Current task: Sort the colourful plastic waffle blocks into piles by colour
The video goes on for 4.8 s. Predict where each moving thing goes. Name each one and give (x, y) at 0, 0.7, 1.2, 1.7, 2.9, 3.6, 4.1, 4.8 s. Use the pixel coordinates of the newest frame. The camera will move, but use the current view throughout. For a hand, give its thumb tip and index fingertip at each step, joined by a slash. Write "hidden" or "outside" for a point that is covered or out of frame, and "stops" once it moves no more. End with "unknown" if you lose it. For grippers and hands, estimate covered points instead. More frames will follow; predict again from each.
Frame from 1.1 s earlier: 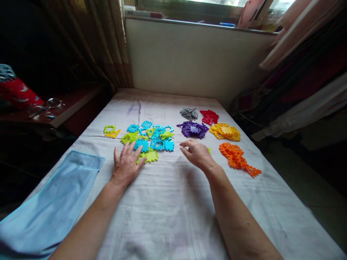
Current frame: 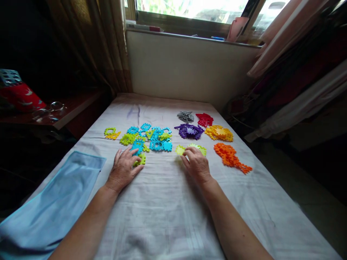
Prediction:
solid lime square block: (180, 150) (190, 154) stops
lime frame block: (140, 160) (158, 167) (167, 160) (206, 155) hidden hidden hidden hidden
lime window block: hidden (126, 163) (126, 162) (126, 162) (199, 160) (200, 160) stops
lime frame block: hidden hidden hidden hidden hidden (141, 142) (141, 142) (155, 145)
solid blue square block: (137, 148) (137, 148) (137, 148) (137, 148) (138, 150) (127, 155) (125, 159) (121, 165)
blue window block: hidden hidden hidden hidden (138, 144) (129, 152) (128, 152) (126, 152)
left hand: (141, 165)/(140, 164) (157, 173)/(158, 166) (129, 165)/(124, 154) (130, 164)/(125, 156) (143, 157)/(143, 148) (134, 153)/(131, 151) (140, 148)/(139, 145) (155, 152)/(155, 150)
right hand: (182, 156)/(182, 157) (169, 167)/(169, 162) (169, 166)/(169, 156) (204, 156)/(208, 152) (203, 155)/(200, 153) (206, 153)/(201, 151) (213, 151)/(209, 149) (210, 152)/(206, 150)

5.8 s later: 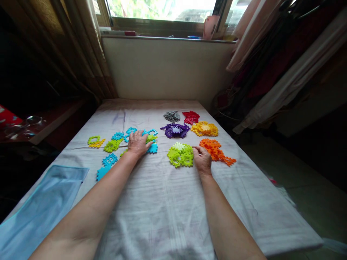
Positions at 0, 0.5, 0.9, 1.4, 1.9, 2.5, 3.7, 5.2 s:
solid lime square block: (151, 139) (148, 139) (162, 135) (173, 147) (173, 147) (173, 147) hidden hidden
lime window block: hidden hidden hidden hidden (151, 145) (151, 145) (176, 145) hidden
lime waffle block: hidden hidden hidden hidden hidden hidden (137, 141) (166, 144)
left hand: (150, 142)/(149, 137) (142, 137)/(142, 139) (155, 136)/(156, 138) (164, 144)/(162, 148) (145, 149)/(144, 150) (149, 147)/(148, 146) (177, 148)/(176, 139) (162, 146)/(161, 141)

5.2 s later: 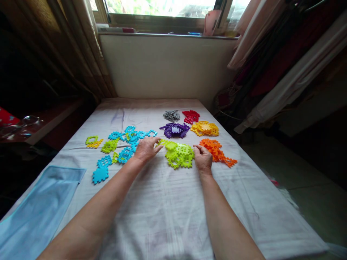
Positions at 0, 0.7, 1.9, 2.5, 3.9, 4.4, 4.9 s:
lime triangle block: (115, 157) (115, 157) (105, 159) (168, 152) hidden hidden hidden
lime frame block: hidden (108, 147) (108, 147) (108, 147) (163, 153) (163, 157) (163, 157)
left hand: (161, 146)/(160, 141) (145, 148)/(146, 144) (105, 161)/(103, 159) (169, 156)/(167, 148) (165, 159)/(162, 147) (128, 149)/(124, 140) (114, 148)/(108, 141)

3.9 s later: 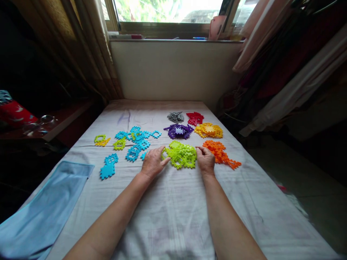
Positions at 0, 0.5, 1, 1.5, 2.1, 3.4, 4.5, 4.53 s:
lime frame block: (119, 144) (119, 144) (119, 143) (162, 143) (168, 147) hidden hidden hidden
small lime waffle block: (133, 136) (133, 136) (133, 136) (133, 136) (133, 136) (165, 142) (166, 147) (166, 147)
left hand: (169, 159)/(166, 147) (133, 148)/(129, 140) (120, 146)/(115, 140) (163, 148)/(160, 139) (155, 143)/(154, 139) (165, 146)/(162, 135) (124, 143)/(119, 140) (125, 143)/(120, 140)

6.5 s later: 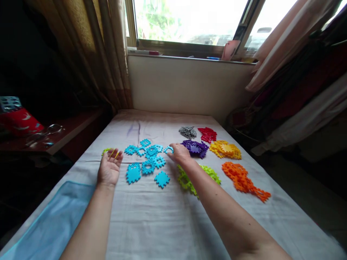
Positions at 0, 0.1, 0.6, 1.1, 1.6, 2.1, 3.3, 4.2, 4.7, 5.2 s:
blue frame block: (169, 150) (168, 150) (166, 139) (167, 140) (167, 140) (167, 140) (167, 140) hidden hidden hidden
blue waffle block: (159, 162) (159, 162) (159, 162) (159, 162) (159, 162) (160, 159) (169, 144) hidden hidden hidden
blue window block: (152, 151) (152, 151) (152, 151) (152, 151) (152, 151) (152, 151) (152, 150) (166, 141) (167, 141) hidden
solid blue square block: hidden hidden hidden hidden hidden hidden hidden (150, 155) (146, 158) (153, 145)
right hand: (169, 153)/(169, 147) (168, 153)/(168, 148) (162, 140)/(163, 138) (171, 144)/(168, 143) (168, 153)/(166, 151) (162, 165)/(161, 158) (151, 151)/(154, 146) (157, 152)/(154, 150) (157, 154)/(154, 151) (159, 144)/(159, 143)

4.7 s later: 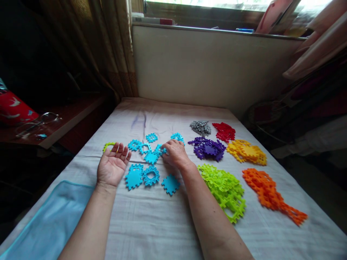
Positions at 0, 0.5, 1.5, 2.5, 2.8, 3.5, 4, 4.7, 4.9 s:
solid blue square block: (170, 185) (170, 185) (170, 185) (181, 145) (180, 146) (180, 146) hidden hidden hidden
blue round-hole block: (151, 176) (151, 176) (151, 176) (151, 176) (151, 176) (157, 170) (176, 150) stops
blue frame block: hidden hidden hidden hidden hidden (151, 175) (151, 175) (150, 174) (161, 163)
blue waffle block: (160, 150) (165, 140) (174, 141) (174, 141) (174, 141) (174, 141) hidden hidden hidden
solid blue square block: (152, 157) (160, 142) stops
blue frame block: (145, 149) (150, 144) stops
right hand: (165, 153)/(161, 149) (168, 142)/(167, 140) (184, 143)/(181, 142) (178, 148)/(185, 139) (164, 163)/(162, 159) (160, 175)/(160, 161) (178, 156)/(183, 146) (151, 183)/(154, 172) (161, 169)/(164, 160)

